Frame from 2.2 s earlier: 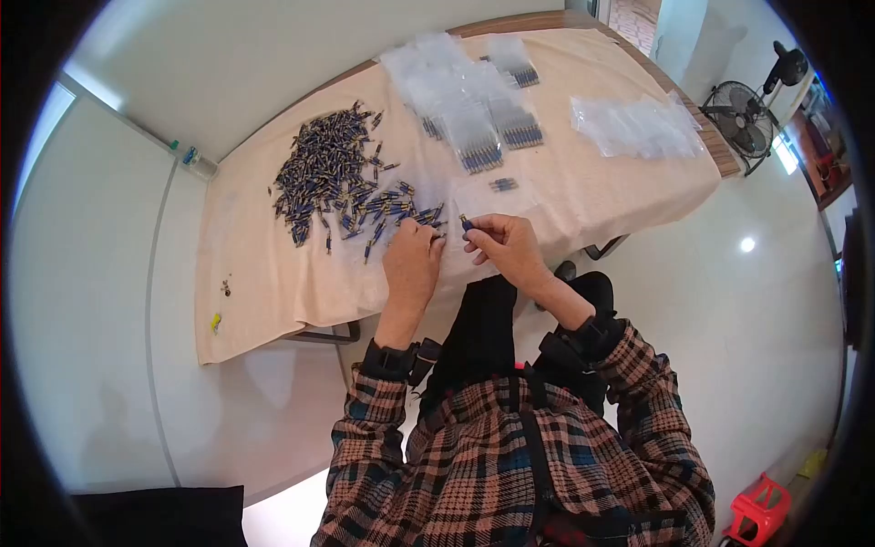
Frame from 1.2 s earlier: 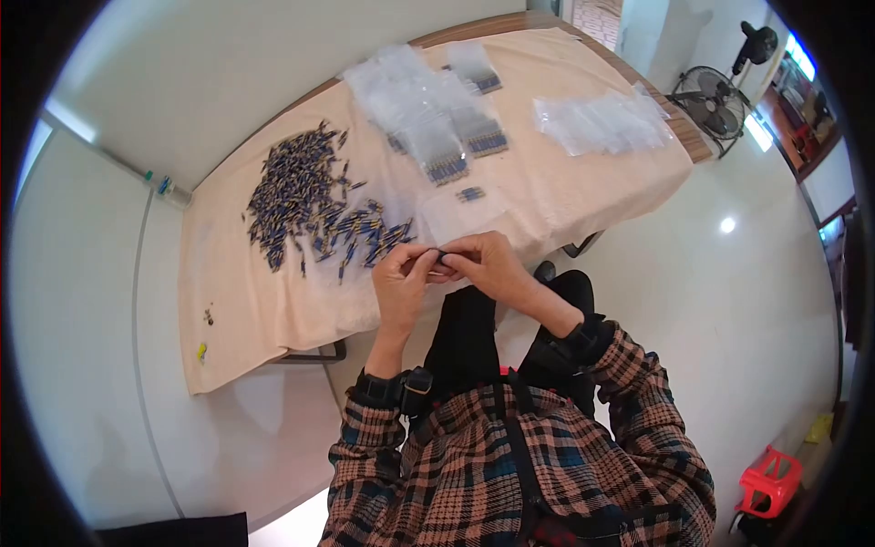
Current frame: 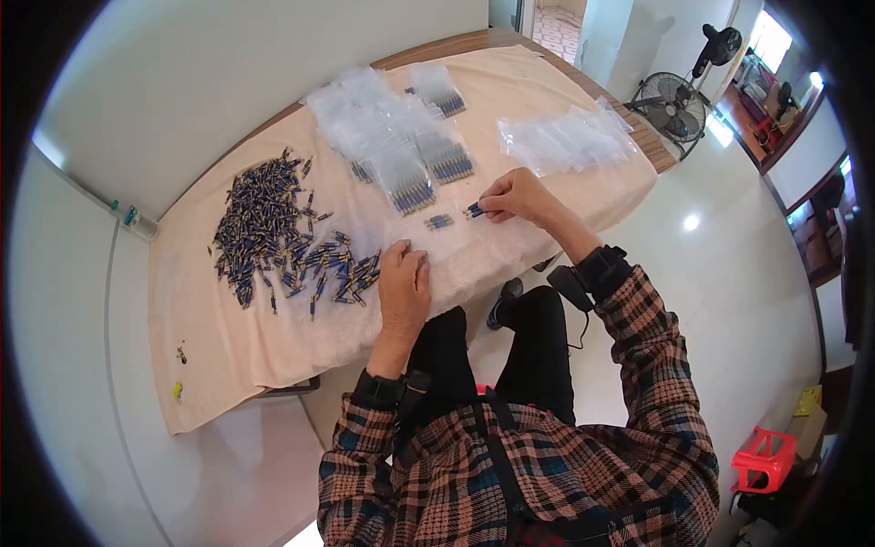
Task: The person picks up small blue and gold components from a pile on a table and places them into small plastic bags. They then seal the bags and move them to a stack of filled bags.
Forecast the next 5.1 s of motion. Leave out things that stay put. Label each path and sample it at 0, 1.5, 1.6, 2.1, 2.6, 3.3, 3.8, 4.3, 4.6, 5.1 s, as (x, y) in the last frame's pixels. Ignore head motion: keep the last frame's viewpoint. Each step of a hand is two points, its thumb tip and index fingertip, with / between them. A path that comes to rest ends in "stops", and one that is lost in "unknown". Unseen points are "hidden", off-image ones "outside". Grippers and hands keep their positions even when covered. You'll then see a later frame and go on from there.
small bunch of blue and gold components: (473, 211) (451, 230) (449, 230) stops
small bunch of blue and gold components: hidden hidden hidden hidden hidden (346, 279) (330, 274) (356, 271) (358, 273) (364, 284)
left hand: (423, 266)/(420, 254) (423, 266)/(422, 255) (422, 265)/(421, 255) (424, 269)/(423, 259) (365, 286)/(354, 270) (351, 280)/(348, 271) (326, 268)/(331, 268) (345, 268)/(349, 269) (343, 266)/(348, 265) (355, 271)/(359, 271)
right hand: (480, 203)/(482, 205) (468, 228)/(459, 215) (466, 227)/(460, 215) (469, 219)/(464, 208) (472, 206)/(466, 199) (395, 272)/(387, 260) (362, 280)/(357, 264) (367, 277)/(370, 272) (370, 268)/(371, 259) (373, 287)/(370, 282)

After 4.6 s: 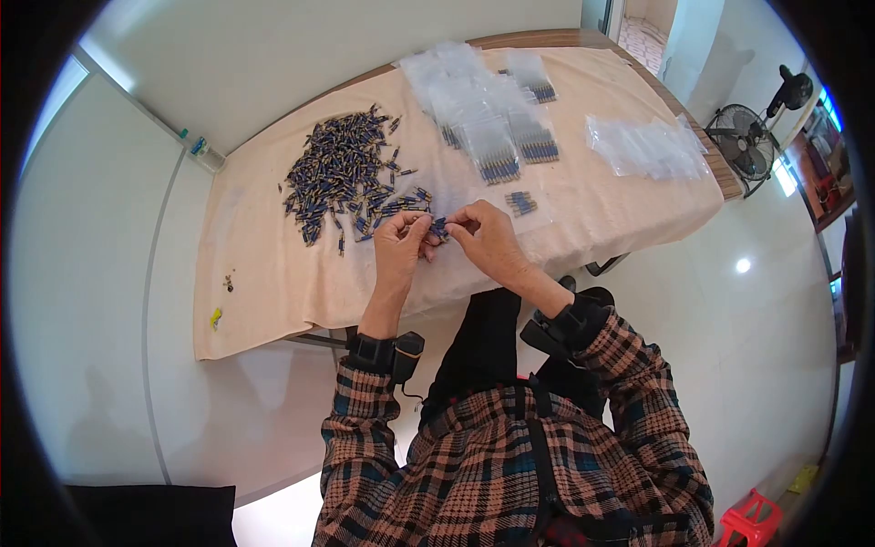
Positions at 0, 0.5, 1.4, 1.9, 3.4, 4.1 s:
small bunch of blue and gold components: (439, 227) (445, 237) (454, 243) (479, 234) (507, 247) (519, 235)
left hand: (427, 217)/(430, 218) (440, 223)/(443, 224) (440, 224)/(445, 234) (451, 222)/(462, 220) (504, 254)/(509, 266) (518, 244)/(523, 250)
right hand: (452, 225)/(454, 217) (453, 242)/(450, 238) (466, 248)/(454, 233) (481, 244)/(473, 231) (511, 253)/(508, 239) (528, 242)/(525, 233)

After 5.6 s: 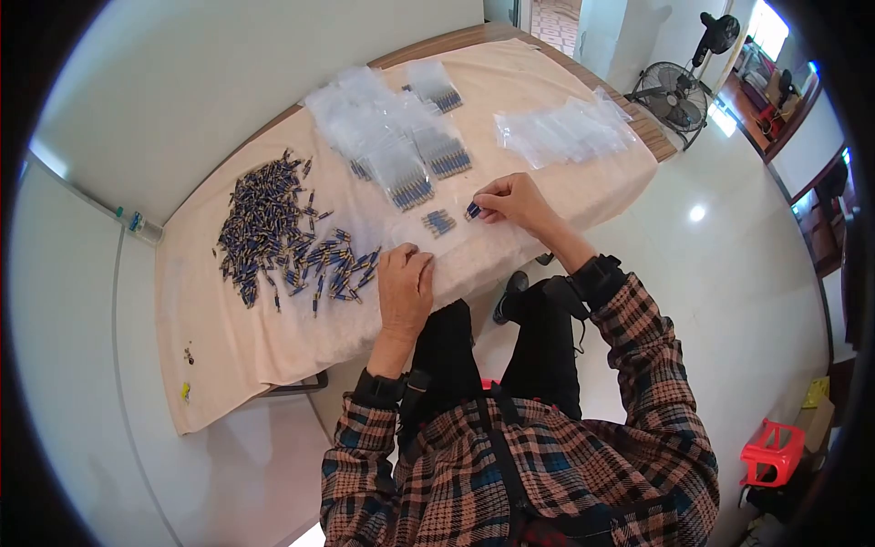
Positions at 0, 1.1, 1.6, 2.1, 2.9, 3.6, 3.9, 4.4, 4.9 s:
small bunch of blue and gold components: (473, 211) (458, 232) (454, 235) (449, 240) stops
left hand: (429, 265)/(427, 257) (428, 266)/(428, 257) (427, 266)/(429, 257) (425, 267)/(431, 250) (431, 276)/(443, 257) (429, 278)/(441, 259) (430, 274)/(438, 257) (376, 307)/(368, 297) (344, 303)/(338, 310)
right hand: (477, 196)/(475, 199) (466, 221)/(468, 223) (468, 232)/(466, 226) (468, 238)/(465, 229) (462, 237)/(464, 231) (460, 233)/(461, 227) (460, 233)/(460, 226) (469, 223)/(466, 218) (477, 216)/(471, 209)

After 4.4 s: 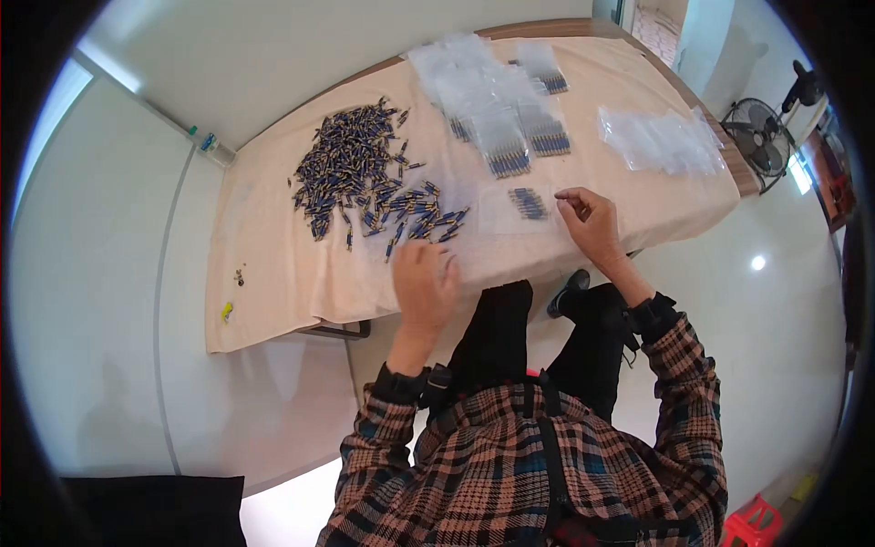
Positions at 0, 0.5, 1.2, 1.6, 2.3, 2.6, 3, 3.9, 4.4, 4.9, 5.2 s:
single blue and gold component: hidden (410, 255) (590, 211) (573, 215) (554, 218) (541, 220) hidden hidden hidden hidden hidden
left hand: (456, 264)/(451, 252) (421, 254)/(413, 260) (503, 234)/(502, 225) (504, 239)/(505, 228) unknown
right hand: (562, 205)/(559, 199) (571, 200)/(567, 192) (588, 223)/(583, 220) (576, 219)/(581, 213) (563, 222)/(563, 217) (563, 223)/(561, 201) (568, 207)/(567, 177) (563, 204)/(549, 176) (556, 200)/(541, 180) (552, 196)/(535, 178) (552, 192)/(533, 177)

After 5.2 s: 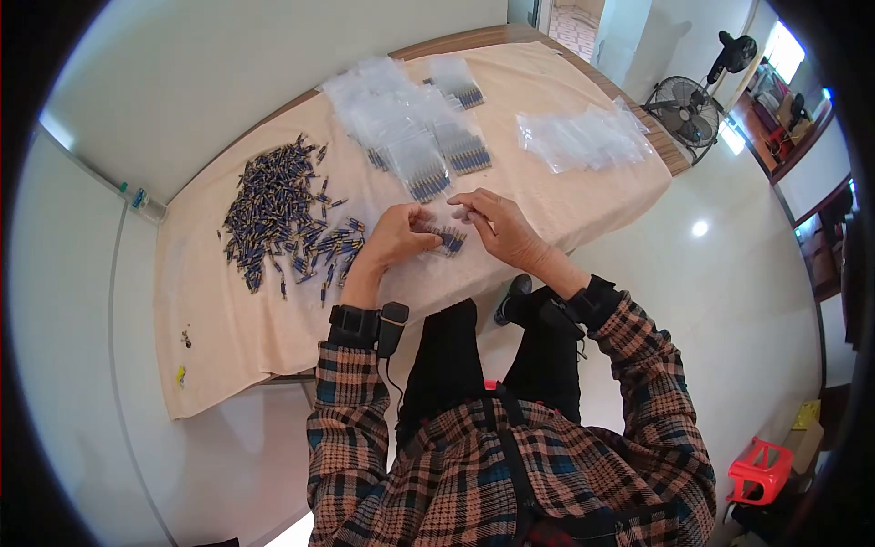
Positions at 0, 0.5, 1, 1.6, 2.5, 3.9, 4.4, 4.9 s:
small clear zip bag with components: (443, 223) (441, 219) (437, 220) (430, 221) (425, 231) (439, 222) (495, 85) (457, 84)
left hand: (438, 236)/(437, 222) (435, 238)/(435, 236) (429, 238)/(432, 235) (430, 236)/(428, 229) (421, 240)/(424, 233) (422, 248)/(417, 229) stops
right hand: (476, 212)/(454, 199) (467, 212)/(452, 188) (456, 227)/(449, 223) (447, 226)/(446, 223) (440, 222)/(436, 213) (454, 209)/(449, 210) (501, 72)/(496, 77) (465, 68)/(468, 64)

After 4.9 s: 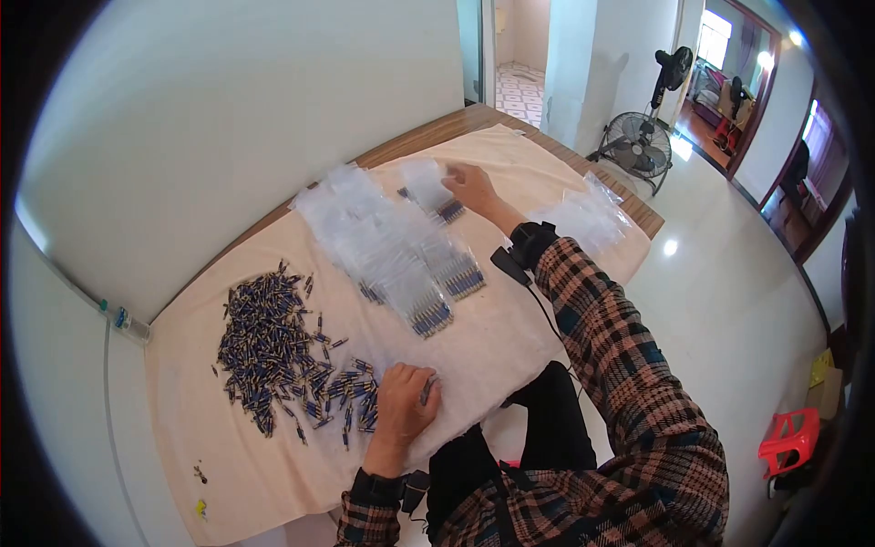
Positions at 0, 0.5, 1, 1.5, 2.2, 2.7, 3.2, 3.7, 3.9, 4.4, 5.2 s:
empty clear zip bag: hidden hidden (557, 250) (557, 250) (560, 246) (566, 247) (523, 303) (480, 356) (466, 373) (457, 456) (482, 475)
right hand: (442, 178)/(444, 172) (539, 295)/(536, 289) (571, 289)/(571, 276) (552, 282)/(555, 267) (570, 255)/(571, 266) (594, 249)/(576, 256) (559, 292)/(549, 293) (503, 334)/(487, 342) (493, 356)/(477, 360) (452, 457)/(459, 455) (462, 474)/(458, 461)

